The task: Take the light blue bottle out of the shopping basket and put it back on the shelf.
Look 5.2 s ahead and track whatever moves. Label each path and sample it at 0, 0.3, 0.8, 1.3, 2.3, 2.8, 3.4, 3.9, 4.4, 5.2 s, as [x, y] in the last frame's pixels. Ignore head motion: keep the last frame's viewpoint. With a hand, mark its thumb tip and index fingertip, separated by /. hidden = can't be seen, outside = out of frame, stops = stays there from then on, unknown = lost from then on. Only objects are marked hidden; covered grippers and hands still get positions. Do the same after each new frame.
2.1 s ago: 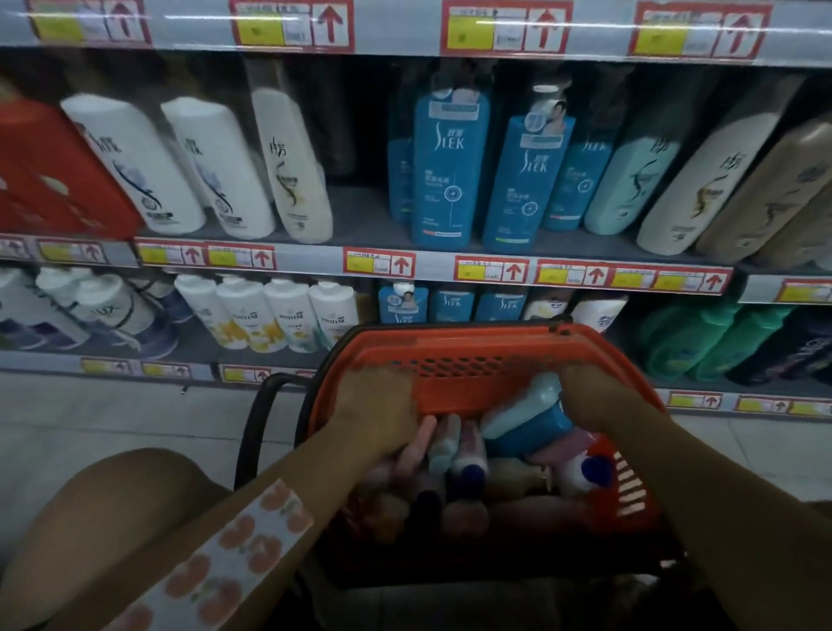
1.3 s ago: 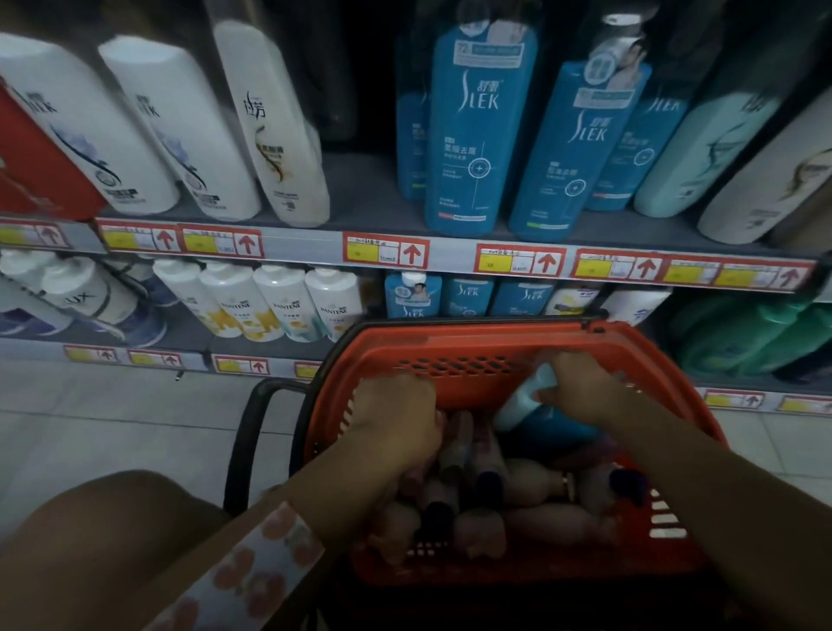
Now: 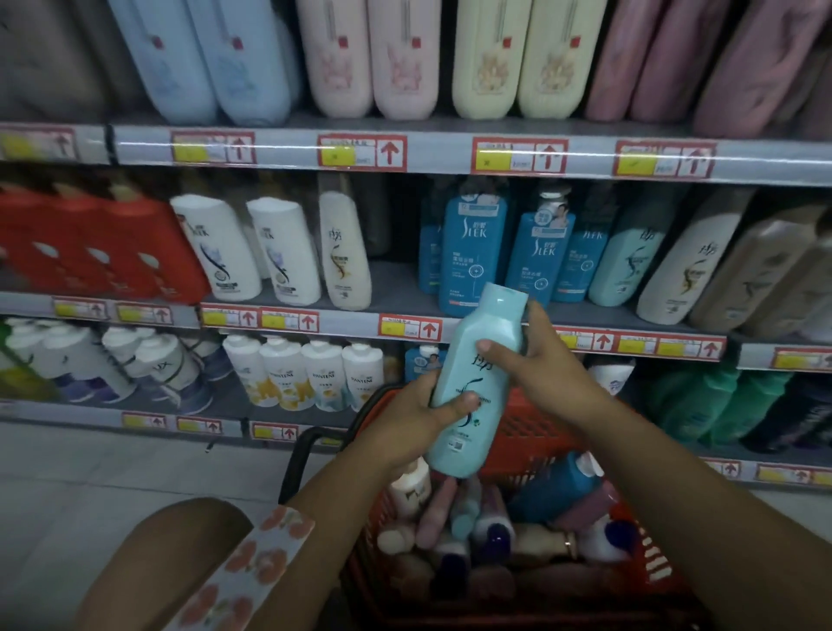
large light blue bottle: [476, 380] [413, 326] [285, 237] [284, 252] outside hidden outside outside outside hidden
left hand: [479, 397]/[477, 382] [395, 337]/[401, 337] [263, 326]/[296, 320] [241, 323]/[311, 331] outside outside outside outside outside [451, 280]/[425, 247]
right hand: [476, 339]/[498, 296] [411, 276]/[420, 248] [268, 167]/[280, 143] [287, 182]/[287, 167] unknown

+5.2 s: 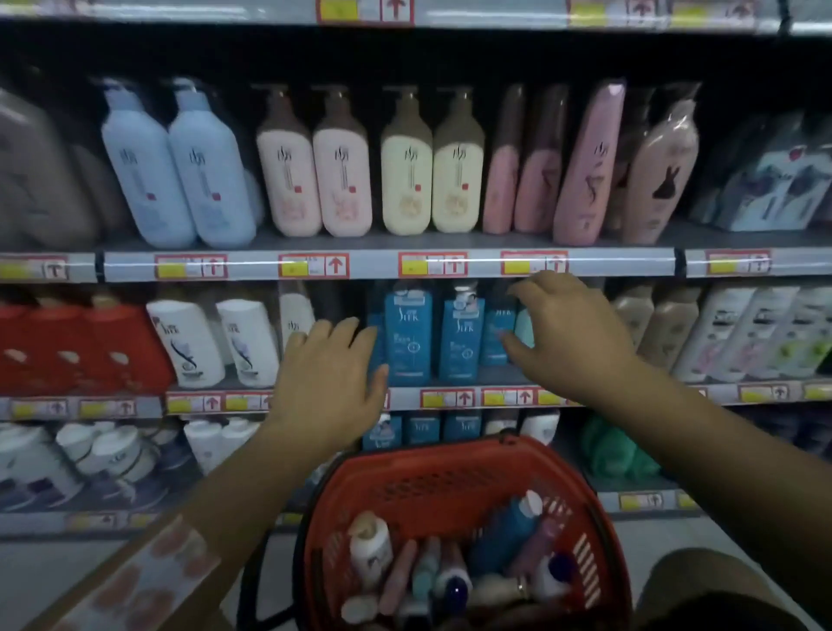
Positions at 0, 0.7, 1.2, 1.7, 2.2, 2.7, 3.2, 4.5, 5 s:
small light blue bottle: [426, 567] [426, 567] [426, 567] [426, 567] [426, 567] [421, 540] [436, 523] [463, 379] [532, 324]
left hand: [380, 367]/[363, 341] [404, 498]/[395, 477] [420, 513]/[411, 491] [419, 556]/[418, 525] [407, 567]/[406, 532] [398, 537]/[398, 509] [436, 529]/[419, 504] [469, 414]/[466, 385] [527, 352]/[534, 321]
right hand: [501, 335]/[514, 295] [508, 499]/[498, 462] [522, 527]/[506, 488] [441, 583]/[433, 549] [412, 598]/[410, 576] [424, 517]/[422, 515] [437, 451]/[431, 454] [454, 410]/[488, 307] [527, 344]/[568, 258]

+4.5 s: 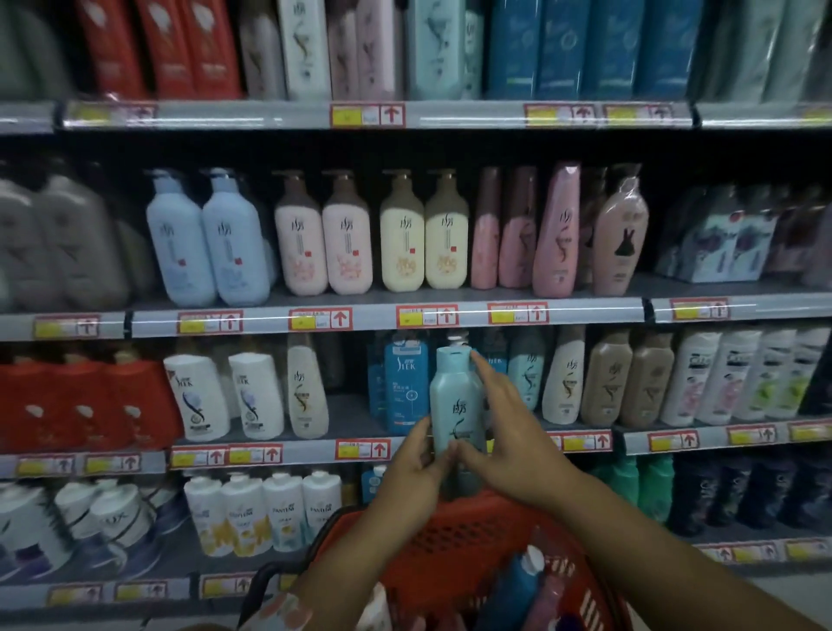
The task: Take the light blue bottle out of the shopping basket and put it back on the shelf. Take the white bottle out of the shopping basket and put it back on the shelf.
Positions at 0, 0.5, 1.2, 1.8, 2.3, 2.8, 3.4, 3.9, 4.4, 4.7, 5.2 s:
small light blue bottle: [456, 414] [516, 362] [527, 386] [533, 383] stops
white bottle with dark blue pump: outside outside outside outside outside outside outside outside [451, 625] [466, 613] [449, 562]
left hand: [461, 444]/[458, 418] [513, 387]/[516, 358] [524, 407]/[524, 386] [521, 402]/[525, 386] [526, 402]/[525, 388] [485, 459]/[483, 436] [430, 601]/[426, 567] outside outside [471, 609]/[476, 595] [454, 516]/[469, 501]
right hand: [447, 439]/[473, 344] [511, 378]/[540, 302] [530, 399]/[548, 353] [526, 397]/[542, 361] [539, 400]/[546, 369] [519, 458]/[520, 422] outside/[503, 618] outside outside outside [451, 618]/[437, 574]

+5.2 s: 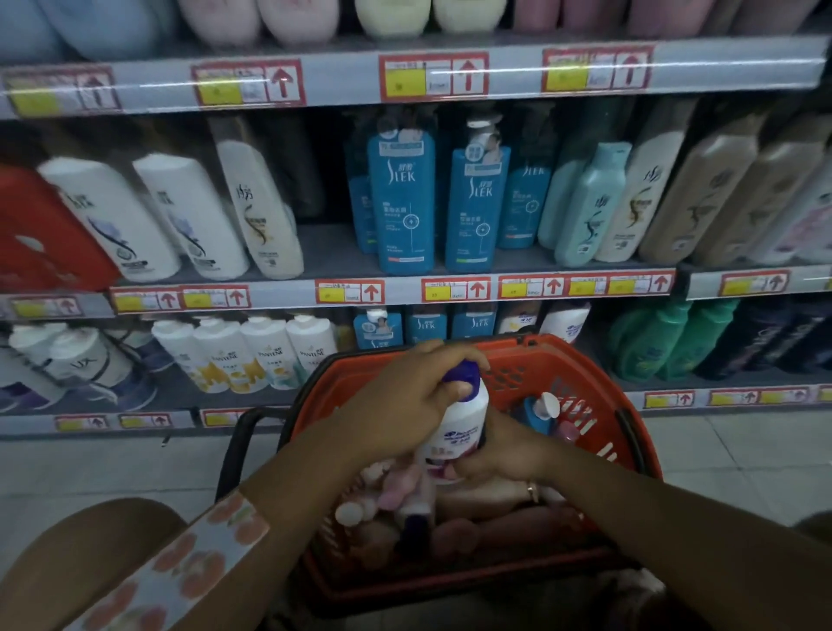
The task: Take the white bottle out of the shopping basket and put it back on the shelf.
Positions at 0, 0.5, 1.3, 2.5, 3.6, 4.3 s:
white bottle with dark blue pump: [455, 419] [449, 422] [534, 405] [571, 319] [536, 346] [524, 343]
red shopping basket: [474, 468] [474, 468] [474, 468] [466, 462] [474, 443] [474, 443]
left hand: [465, 383]/[487, 366] [432, 335]/[455, 319] [517, 395]/[524, 352] [531, 384]/[536, 375] [538, 368]/[534, 327] [516, 347]/[515, 328]
right hand: [454, 477]/[440, 432] [444, 470]/[435, 436] [530, 449]/[520, 414] [570, 347]/[567, 313] [543, 372]/[534, 337] [530, 356]/[529, 321]

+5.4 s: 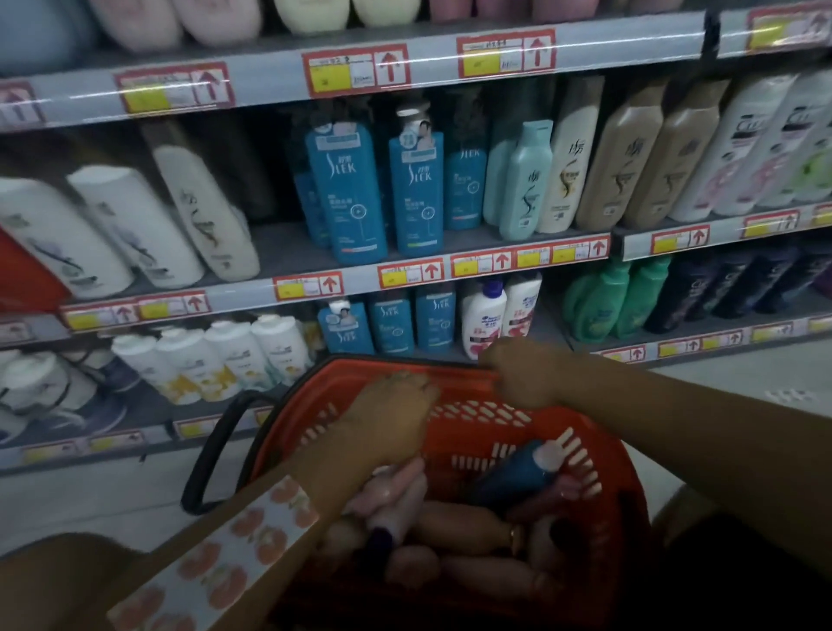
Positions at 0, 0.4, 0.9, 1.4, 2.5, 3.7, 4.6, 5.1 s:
white SLEK bottle with gold pump: [359, 442] [359, 442] [367, 455] [373, 460] [404, 415] [421, 341] [355, 353] [286, 329]
red shopping basket: [449, 501] [444, 479] stops
left hand: [422, 422]/[429, 400] [320, 467]/[340, 425] [351, 454]/[357, 422] [361, 442]/[367, 425] [393, 355]/[398, 330] [391, 266]/[398, 197] [321, 341]/[227, 248] [197, 320]/[202, 272]
right hand: [495, 384]/[486, 371] [450, 450]/[437, 432] [442, 455]/[434, 441] [434, 455]/[426, 444] [405, 468]/[391, 407] [409, 401]/[407, 368] [345, 447]/[341, 392] [236, 400]/[256, 355]

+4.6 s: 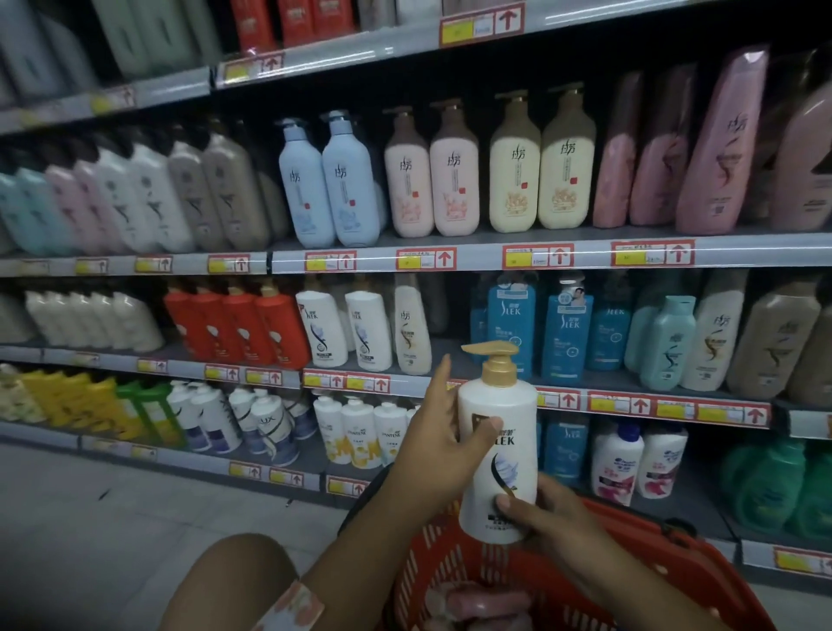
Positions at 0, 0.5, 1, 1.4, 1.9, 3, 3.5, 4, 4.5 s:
white SLEK bottle with gold pump: [497, 449] [433, 412] [399, 387] [375, 361] [370, 348] [407, 329] [420, 326] [442, 325] [438, 325]
left hand: [495, 422]/[450, 354] [415, 392]/[423, 365] [377, 380]/[380, 345] [359, 350]/[354, 327] [354, 338]/[350, 319] [394, 316]/[383, 300] [411, 320]/[398, 299] [432, 332]/[420, 307] [434, 334]/[420, 312]
right hand: [494, 505]/[488, 471] [425, 450]/[432, 427] [390, 419]/[403, 401] [359, 400]/[380, 375] [353, 385]/[375, 358] [400, 360]/[418, 335] [416, 355]/[430, 327] [433, 353]/[448, 330] [436, 357]/[451, 341]

